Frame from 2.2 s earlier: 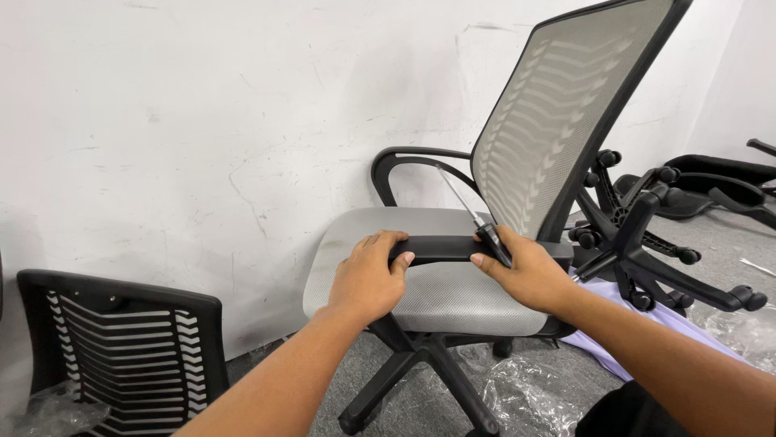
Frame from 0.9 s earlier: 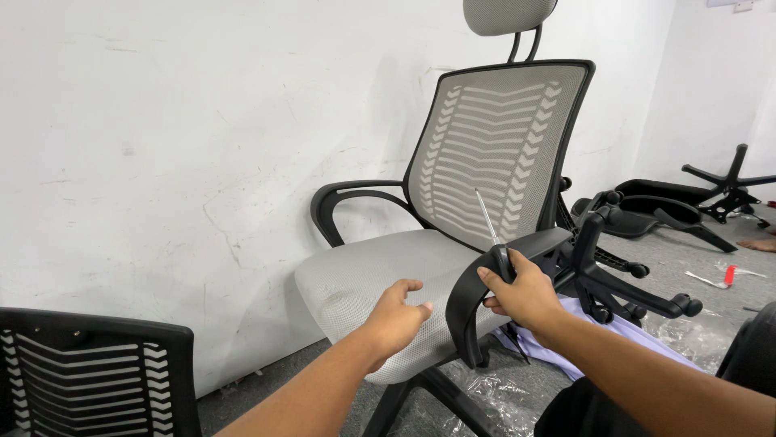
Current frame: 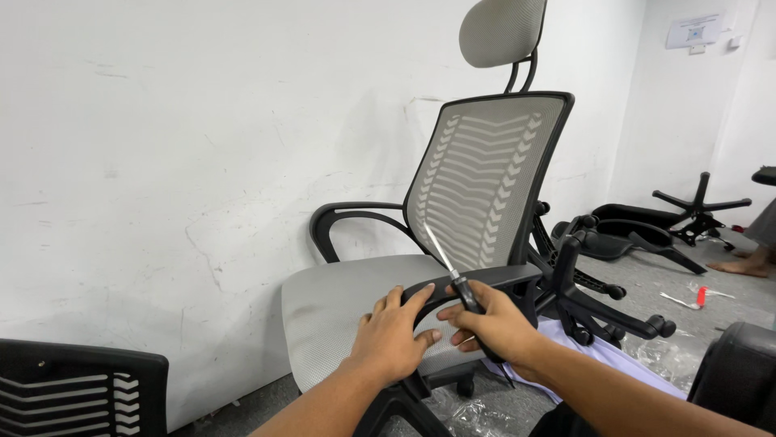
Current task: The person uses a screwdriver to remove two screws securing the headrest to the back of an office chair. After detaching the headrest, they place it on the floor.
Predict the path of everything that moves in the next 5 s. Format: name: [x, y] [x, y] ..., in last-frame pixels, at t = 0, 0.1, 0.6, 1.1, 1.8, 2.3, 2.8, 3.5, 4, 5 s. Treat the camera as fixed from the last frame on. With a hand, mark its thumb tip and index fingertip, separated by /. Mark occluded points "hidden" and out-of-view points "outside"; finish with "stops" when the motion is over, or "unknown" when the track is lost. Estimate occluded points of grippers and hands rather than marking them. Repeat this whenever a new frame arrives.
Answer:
grey mesh office chair: [449, 249] [449, 258] [457, 270] [426, 264] [393, 263] [394, 251] [387, 246] stops
black-handled screwdriver: [458, 282] [476, 280] [546, 281] [501, 284] [495, 279] [475, 208] [456, 165] [457, 139] [468, 134] [480, 105]
left hand: [438, 336]/[429, 283] [421, 324]/[424, 288] [314, 330]/[341, 286] [427, 308]/[401, 279] [305, 299]/[281, 271] [385, 115]/[346, 38] [410, 91]/[365, 75] [406, 95]/[370, 75] [412, 100]/[367, 73] [414, 101]/[374, 75]
right hand: [451, 317]/[448, 293] [462, 312]/[467, 299] [521, 307]/[528, 302] [478, 284]/[479, 288] [475, 277]/[474, 281] [468, 224]/[464, 218] [451, 187]/[434, 184] [463, 168]/[447, 156] [475, 176]/[477, 141] [511, 133]/[494, 126]

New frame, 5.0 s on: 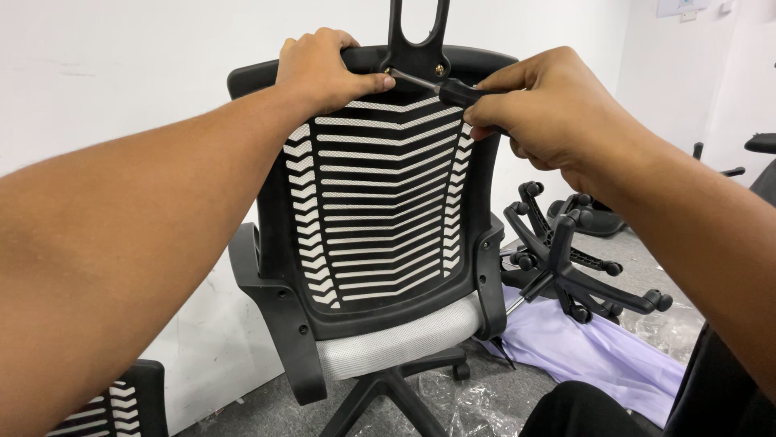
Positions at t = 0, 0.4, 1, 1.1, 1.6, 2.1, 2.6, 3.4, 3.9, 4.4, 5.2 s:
black-handled screwdriver: [452, 92] [455, 88] [448, 95] [446, 97] [449, 91] [452, 93] [453, 99] [449, 99] [446, 89] [440, 102] [447, 110]
right hand: [483, 119]/[469, 111] [485, 106]/[475, 111] [472, 125]/[463, 86] [482, 135]/[473, 94] [480, 105]/[464, 127] [482, 122]/[484, 99] [488, 99]/[488, 115] [478, 139]/[476, 98] [479, 105]/[473, 119] [464, 121]/[452, 118] [485, 110]/[487, 118]

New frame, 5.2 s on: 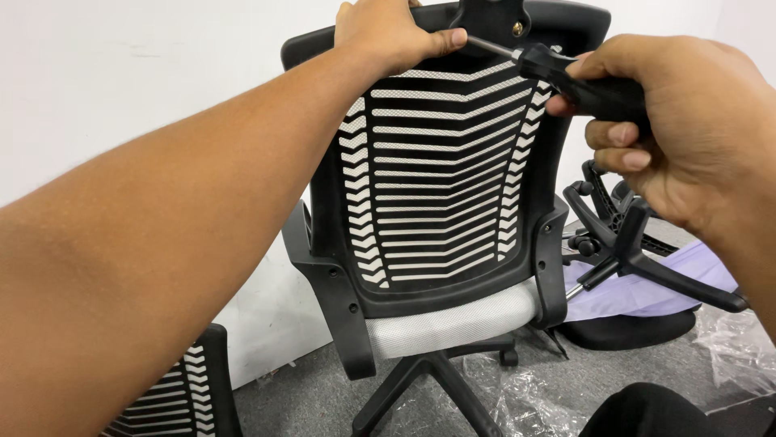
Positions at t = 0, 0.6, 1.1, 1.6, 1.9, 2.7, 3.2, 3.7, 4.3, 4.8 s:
black-handled screwdriver: [540, 64] [541, 56] [589, 54] [560, 62] [560, 50] [530, 60] [542, 56] [536, 61] [553, 66] [550, 63]
left hand: [464, 40]/[408, 18] [466, 31]/[413, 33] unknown
right hand: [593, 62]/[591, 73] [570, 95]/[579, 49] [623, 85]/[588, 97] [612, 88]/[587, 105] [620, 62]/[618, 48] [557, 104]/[559, 60] [589, 54]/[567, 65] [562, 111]/[562, 65] [579, 106]/[588, 72] [581, 102]/[586, 71]

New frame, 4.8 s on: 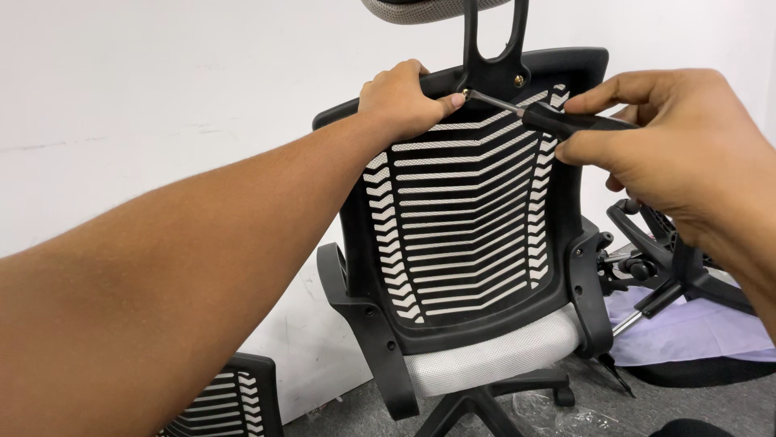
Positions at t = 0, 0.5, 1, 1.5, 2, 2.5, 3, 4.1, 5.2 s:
black-handled screwdriver: [542, 119] [541, 121] [545, 128] [543, 121] [540, 127] [543, 137] [545, 129] [551, 128] [554, 118]
right hand: [573, 149]/[576, 122] [578, 133]/[563, 143] [571, 151]/[574, 155] [579, 139]/[566, 124] [573, 139]/[561, 149] [571, 175]/[579, 148] [559, 167]/[567, 136] [571, 155]/[573, 118] [583, 139]/[588, 119]

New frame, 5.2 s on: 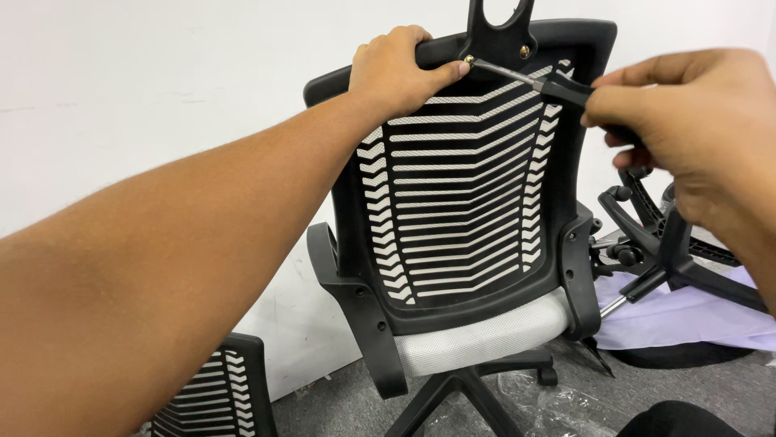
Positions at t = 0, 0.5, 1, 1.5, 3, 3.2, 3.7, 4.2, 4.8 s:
black-handled screwdriver: [560, 90] [555, 105] [546, 114] [556, 101] [520, 142] [529, 137] [547, 110] [559, 94] [572, 65]
right hand: [590, 113]/[595, 93] [580, 127]/[578, 126] [571, 160]/[570, 125] [576, 120]/[564, 134] [522, 155]/[512, 163] [529, 160]/[524, 154] [568, 126]/[552, 125] [579, 133]/[589, 94] [601, 100]/[610, 70]

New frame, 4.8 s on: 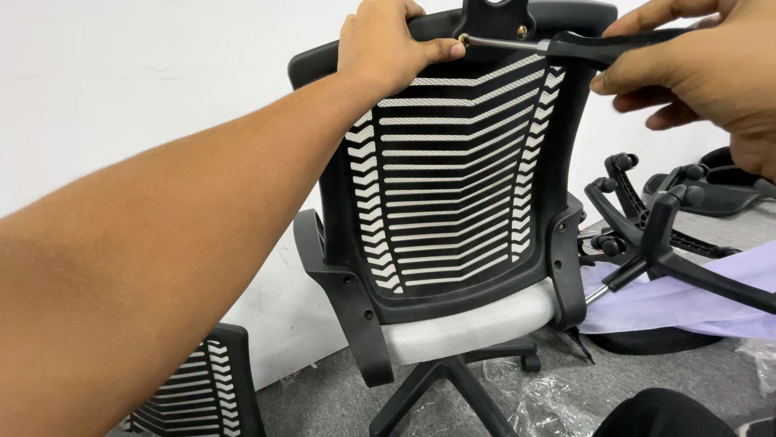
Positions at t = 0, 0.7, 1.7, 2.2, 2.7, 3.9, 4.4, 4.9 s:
black-handled screwdriver: [570, 49] [569, 55] [562, 84] [560, 80] [569, 55] [580, 50] [578, 48] [582, 56]
left hand: [461, 53]/[419, 29] [463, 51]/[425, 27] [461, 51]/[429, 24] [460, 50]/[430, 26] [462, 50]/[413, 46] [465, 56]/[420, 22] [467, 58]/[424, 28] [471, 56]/[432, 41]
right hand: [599, 86]/[608, 55] [607, 96]/[609, 56] [583, 111]/[600, 91] [594, 100]/[588, 83] [600, 79]/[610, 66] [638, 56]/[615, 36] [639, 54]/[618, 33] [641, 55]/[621, 54]

